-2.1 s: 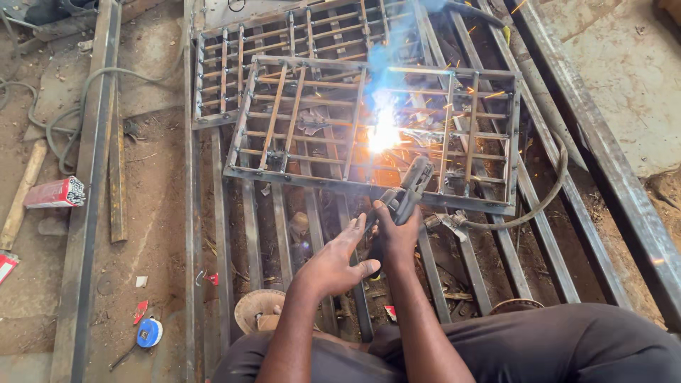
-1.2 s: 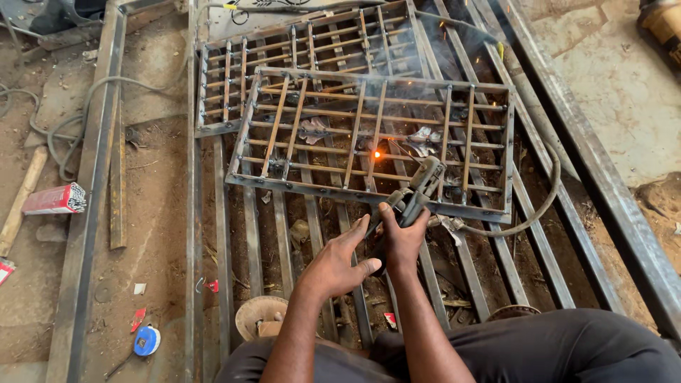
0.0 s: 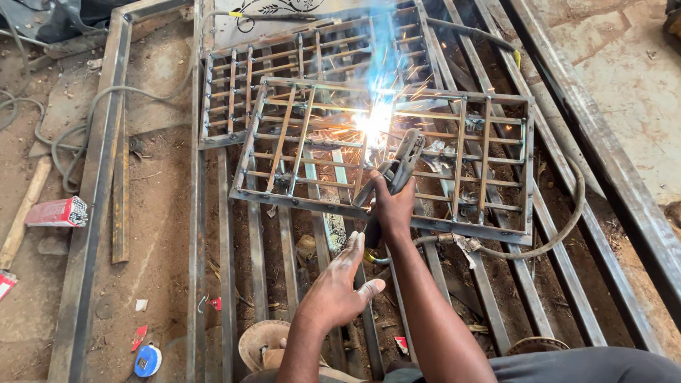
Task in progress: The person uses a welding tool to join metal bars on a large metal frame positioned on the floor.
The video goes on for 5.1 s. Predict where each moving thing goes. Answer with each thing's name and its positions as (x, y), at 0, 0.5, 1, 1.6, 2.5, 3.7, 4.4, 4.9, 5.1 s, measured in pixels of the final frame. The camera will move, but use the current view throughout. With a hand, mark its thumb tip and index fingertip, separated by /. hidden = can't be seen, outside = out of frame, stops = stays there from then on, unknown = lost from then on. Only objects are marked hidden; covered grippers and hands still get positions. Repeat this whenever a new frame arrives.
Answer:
welding electrode holder: (399, 170) (399, 172) (398, 171) (398, 169) (417, 174) stops
right hand: (374, 175)/(390, 178) (376, 176)/(391, 177) (375, 174)/(390, 175) (375, 172)/(389, 170) (391, 171)/(406, 177) (394, 175)/(407, 175) (395, 171)/(405, 176) stops

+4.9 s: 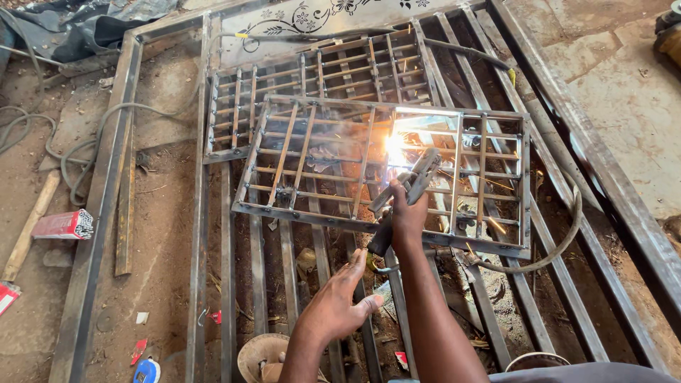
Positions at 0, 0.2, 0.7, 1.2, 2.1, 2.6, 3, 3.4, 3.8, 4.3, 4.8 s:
welding electrode holder: (413, 184) (413, 182) (413, 182) (440, 189) (504, 263) (451, 253) (450, 259) (449, 254) (451, 250) stops
left hand: (382, 298)/(358, 248) (381, 299)/(358, 249) (380, 296)/(357, 249) (382, 290)/(356, 241) (458, 316)/(452, 271) (425, 296)/(429, 269) (440, 281)/(452, 293) (440, 282)/(443, 274) (442, 279)/(452, 278) (443, 278)/(447, 269) (443, 276)/(452, 270)
right hand: (394, 182)/(406, 186) (394, 181)/(404, 185) (394, 182)/(405, 180) (411, 196)/(428, 190) (472, 261)/(482, 263) (440, 289)/(483, 245) (447, 291)/(477, 253) (446, 284)/(475, 250) (446, 285)/(467, 248) (449, 280)/(471, 246) (448, 280)/(472, 245)

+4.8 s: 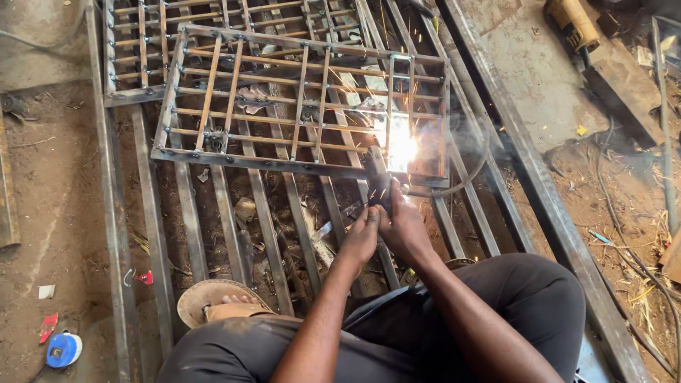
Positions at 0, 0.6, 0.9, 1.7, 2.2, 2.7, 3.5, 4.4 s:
right hand: (378, 209)/(397, 178) (380, 207)/(393, 182) (381, 204)/(398, 177) (372, 207)/(388, 171) (368, 206)/(382, 175) (365, 204)/(384, 175) (366, 206)/(377, 173) (367, 205)/(373, 175)

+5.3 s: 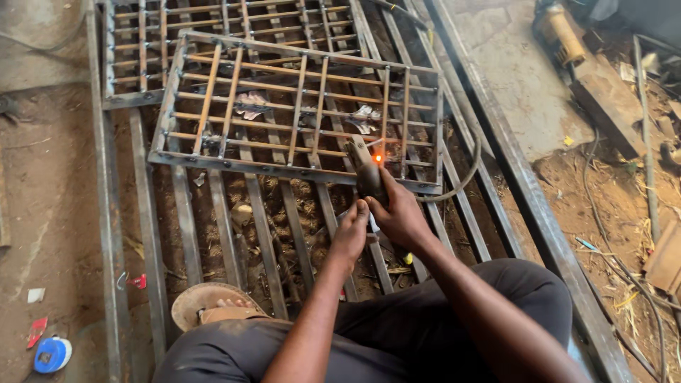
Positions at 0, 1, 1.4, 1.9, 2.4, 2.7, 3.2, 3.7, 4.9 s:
welding electrode holder: (368, 176) (420, 172) (412, 171) (410, 170) (409, 168) (409, 166) (407, 167) (405, 170) (420, 173)
left hand: (362, 200)/(370, 197) (407, 207)/(396, 179) (414, 212)/(387, 182) (417, 210)/(389, 181) (416, 210)/(388, 181) (414, 208)/(386, 183) (413, 209)/(386, 182) (413, 209)/(385, 182) (427, 221)/(397, 186)
right hand: (369, 202)/(381, 165) (415, 179)/(403, 185) (400, 174)/(404, 180) (398, 175)/(403, 178) (397, 174)/(400, 180) (400, 175)/(406, 175) (395, 173)/(397, 179) (392, 174)/(396, 177) (406, 178)/(412, 183)

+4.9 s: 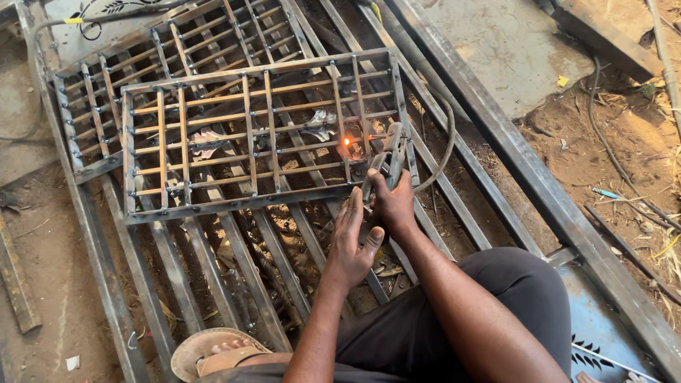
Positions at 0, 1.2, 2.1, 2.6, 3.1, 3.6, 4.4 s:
welding electrode holder: (389, 162) (388, 160) (386, 161) (387, 159) (343, 156) (337, 146) (349, 143)
left hand: (383, 231)/(355, 191) (383, 229)/(355, 191) (381, 227)/(354, 192) (382, 229)/(354, 195) (328, 209)/(323, 197) (331, 210)/(330, 198) (343, 213)/(336, 200)
right hand: (372, 173)/(386, 173) (369, 173)/(384, 170) (368, 170)/(384, 171) (366, 170)/(387, 165) (339, 192)/(361, 146) (338, 176)/(350, 136) (350, 168)/(363, 133)

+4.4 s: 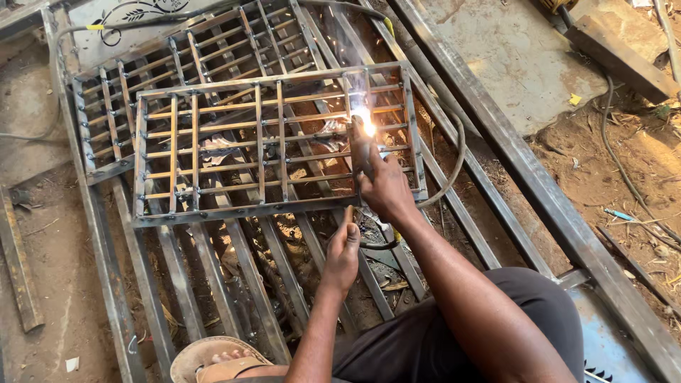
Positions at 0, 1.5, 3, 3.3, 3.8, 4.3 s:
welding electrode holder: (362, 152) (325, 163) (324, 160) (330, 156) stops
left hand: (354, 223)/(347, 208) (325, 222)/(321, 210) (306, 194)/(315, 190) (305, 191)/(316, 188) (314, 200)/(320, 184) (308, 192)/(321, 185)
right hand: (362, 178)/(376, 143) (333, 193)/(342, 150) (320, 191)/(336, 156) (323, 185)/(340, 152) (324, 189)/(335, 166) (325, 182)/(335, 158)

